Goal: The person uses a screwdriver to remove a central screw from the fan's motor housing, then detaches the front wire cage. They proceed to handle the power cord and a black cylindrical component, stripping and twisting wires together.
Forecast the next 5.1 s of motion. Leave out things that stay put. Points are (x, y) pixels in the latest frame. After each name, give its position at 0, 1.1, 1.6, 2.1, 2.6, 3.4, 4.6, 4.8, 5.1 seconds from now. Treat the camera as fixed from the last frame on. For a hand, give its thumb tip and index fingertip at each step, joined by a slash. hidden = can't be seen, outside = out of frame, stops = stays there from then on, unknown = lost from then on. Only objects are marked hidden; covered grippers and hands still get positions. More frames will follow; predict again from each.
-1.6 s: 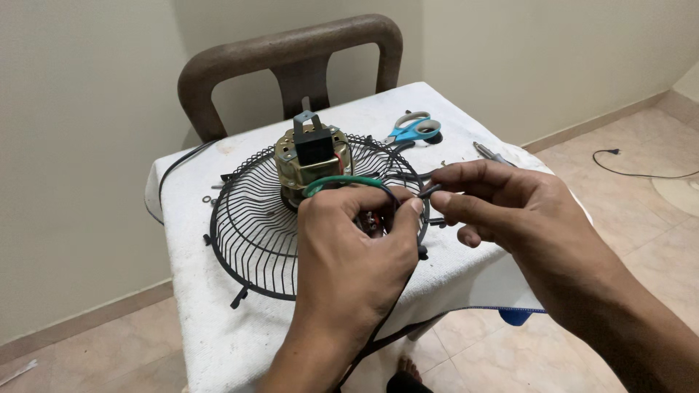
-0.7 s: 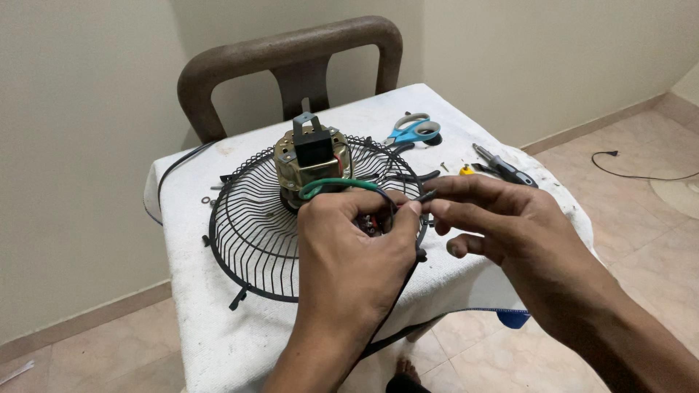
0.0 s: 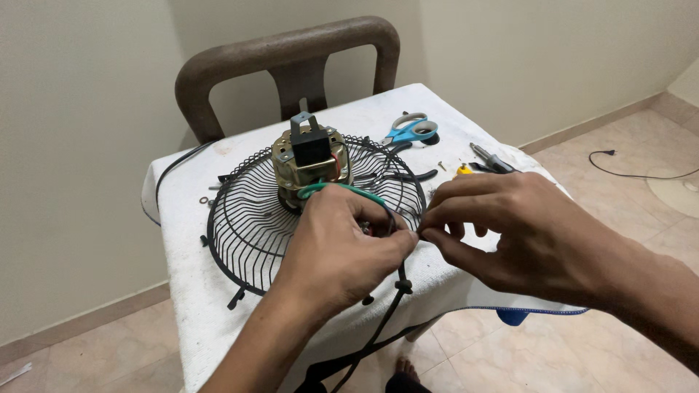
black power cord: (393, 307) (395, 274) (396, 304) (385, 295) (406, 269) (399, 276) (399, 259) (395, 263) (395, 267)
strip of black electrical tape: hidden (431, 190) (445, 193) (430, 195) (448, 146) (432, 183) (455, 242) (430, 131) hidden
green rotary switch with red wires: (366, 228) (365, 197) (369, 191) (372, 184) (376, 178) (373, 191) (360, 171) hidden hidden
green-sleeved motor wire: (352, 190) (353, 162) (384, 166) (346, 171) (369, 144) (368, 156) (349, 140) stops
left hand: (411, 235)/(398, 249) (415, 187)/(415, 194) (426, 210)/(421, 214) (408, 197)/(408, 200) (427, 170)/(424, 174) (415, 188)/(412, 196) (414, 159)/(416, 165) (403, 155)/(412, 165) (404, 150)/(411, 171)
right hand: (436, 246)/(425, 233) (441, 202)/(431, 227) (462, 181)/(462, 181) (471, 198)/(472, 203) (475, 198)/(476, 241) (441, 191)/(444, 219) (480, 237)/(486, 234) (497, 180)/(495, 145) (442, 185)/(426, 188)

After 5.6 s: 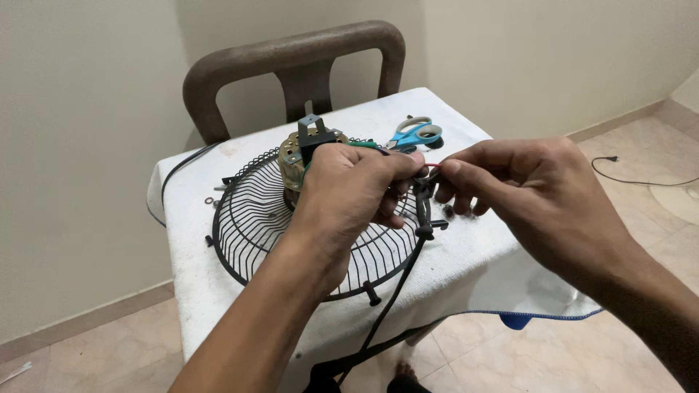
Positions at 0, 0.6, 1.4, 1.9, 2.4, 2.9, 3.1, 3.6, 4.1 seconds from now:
black power cord: (405, 275) (423, 277) (415, 280) (405, 277) (398, 276) (407, 279) (405, 278) (412, 279) (413, 273)
green-sleeved motor wire: (363, 144) (320, 174) (367, 160) (361, 151) (356, 145) (367, 149) (362, 148) (365, 151) (314, 175)
left hand: (420, 154)/(412, 191) (406, 158)/(427, 191) (441, 179)/(445, 199) (430, 171)/(427, 192) (423, 162)/(418, 188) (436, 166)/(427, 194) (432, 166)/(425, 191) (432, 163)/(433, 193) (394, 154)/(424, 173)
right hand: (456, 176)/(446, 177) (473, 170)/(463, 185) (474, 178)/(468, 198) (471, 195)/(466, 182) (516, 133)/(484, 158) (486, 146)/(460, 197) (466, 165)/(450, 190) (461, 172)/(444, 185) (467, 172)/(450, 175)

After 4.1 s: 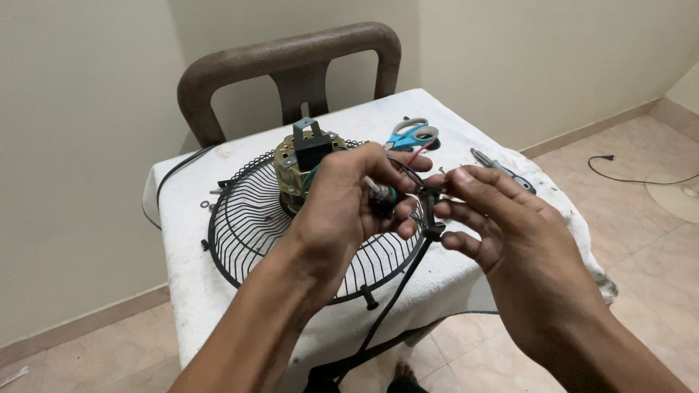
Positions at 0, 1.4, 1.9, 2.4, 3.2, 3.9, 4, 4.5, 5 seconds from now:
black power cord: (410, 275) (401, 263) (404, 279) (407, 292) (411, 290) (415, 287) (417, 287) (418, 278) (416, 280)
green rotary switch with red wires: (384, 196) (423, 205) (440, 232) (453, 253) (458, 258) (459, 258) (463, 257) (476, 251) (471, 253)
green-sleeved motor wire: (310, 177) (317, 160) (336, 182) hidden hidden hidden hidden hidden hidden
left hand: (390, 156)/(420, 175) (391, 145)/(393, 187) (474, 223)/(475, 274) (395, 171)/(393, 131) (409, 135)/(414, 162) (417, 138)/(421, 155) (414, 138)/(422, 153) (417, 165)/(416, 168) (404, 152)/(405, 149)
right hand: (464, 174)/(447, 177) (448, 150)/(431, 149) (430, 164)/(420, 164) (444, 165)/(435, 160) (444, 167)/(439, 166) (446, 169)/(438, 170) (439, 167)/(434, 168) (445, 164)/(438, 164) (456, 161)/(453, 169)

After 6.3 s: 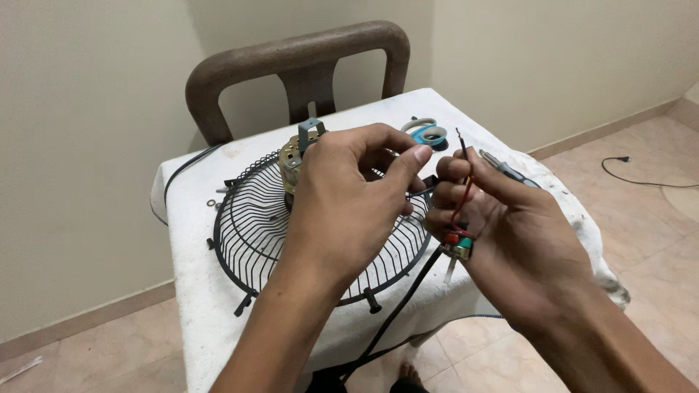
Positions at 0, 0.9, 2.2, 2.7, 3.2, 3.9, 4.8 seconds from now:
black power cord: (416, 285) (432, 272) (435, 280) (435, 283) (417, 310) (421, 300) (422, 318)
green-sleeved motor wire: hidden (320, 192) (326, 194) (323, 192) (336, 191) (333, 191) (341, 197)
black cylindrical component: hidden hidden hidden hidden hidden (472, 218) (474, 239)
left hand: (420, 151)/(421, 161) (445, 147)/(441, 151) (459, 179)/(465, 169) (454, 189)/(463, 179) (460, 208)/(465, 209) (445, 211)/(463, 213) (459, 233)/(461, 227)
right hand: (479, 157)/(463, 166) (467, 179)/(460, 162) (493, 182)/(496, 162) (492, 191)/(477, 185) (493, 210)/(486, 202) (500, 223)/(492, 220) (491, 227)/(494, 231)

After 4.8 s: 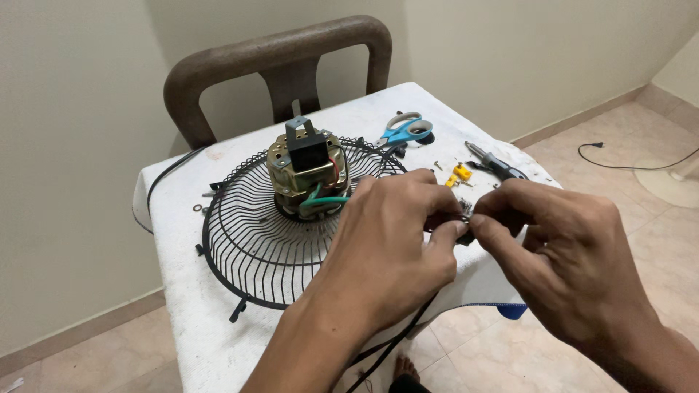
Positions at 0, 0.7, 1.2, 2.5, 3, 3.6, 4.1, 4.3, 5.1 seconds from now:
black power cord: (417, 317) (402, 303) (419, 303) (398, 312) (398, 316) hidden hidden hidden hidden
green-sleeved motor wire: (330, 200) (312, 194) (316, 200) (313, 196) (317, 195) (328, 209) (320, 200) stops
black cylindrical component: (464, 235) (461, 205) (453, 227) (445, 222) hidden hidden hidden (436, 260) (450, 234)
left hand: (450, 230)/(451, 223) (417, 217)/(442, 200) (445, 216)/(447, 204) (417, 220)/(441, 214) (410, 231)/(432, 231) (432, 260)/(441, 256) (419, 260)/(431, 244) (411, 262)/(432, 242) (427, 242)/(449, 217)
right hand: (480, 221)/(483, 225) (466, 213)/(477, 196) (463, 214)/(466, 206) (472, 229)/(465, 228) (464, 225)/(452, 242) (463, 249)/(467, 252) (445, 263)/(446, 264) (451, 261)/(459, 247) (469, 226)/(467, 231)

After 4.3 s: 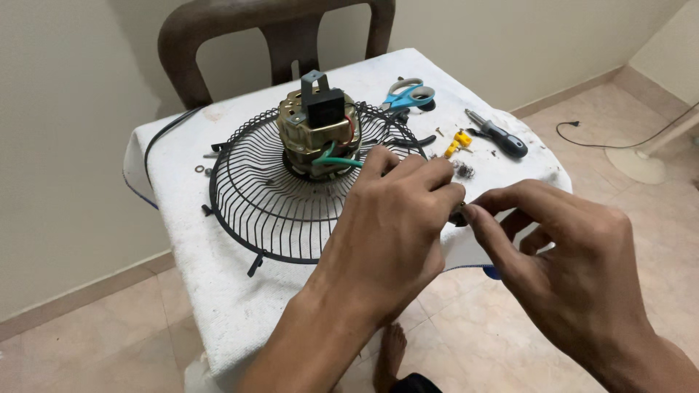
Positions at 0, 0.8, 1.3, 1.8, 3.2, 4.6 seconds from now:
strip of black electrical tape: (399, 116) (399, 116) (399, 116) (399, 116) (391, 119) (461, 152)
green-sleeved motor wire: (342, 162) (350, 156) (361, 159) (372, 155) (313, 173) (341, 175)
black cylindrical component: (459, 216) (472, 192) (481, 192) (490, 193) (458, 181) (476, 195)
left hand: (435, 218)/(458, 197) (454, 197)/(476, 172) (464, 195)/(486, 177) (469, 183)/(480, 174) (415, 145)/(430, 141) (453, 151)/(464, 161)
right hand: (472, 218)/(479, 204) (488, 185)/(484, 191) (489, 196)/(476, 211) (498, 190)/(490, 175) (397, 120)/(401, 110) (474, 164)/(465, 154)

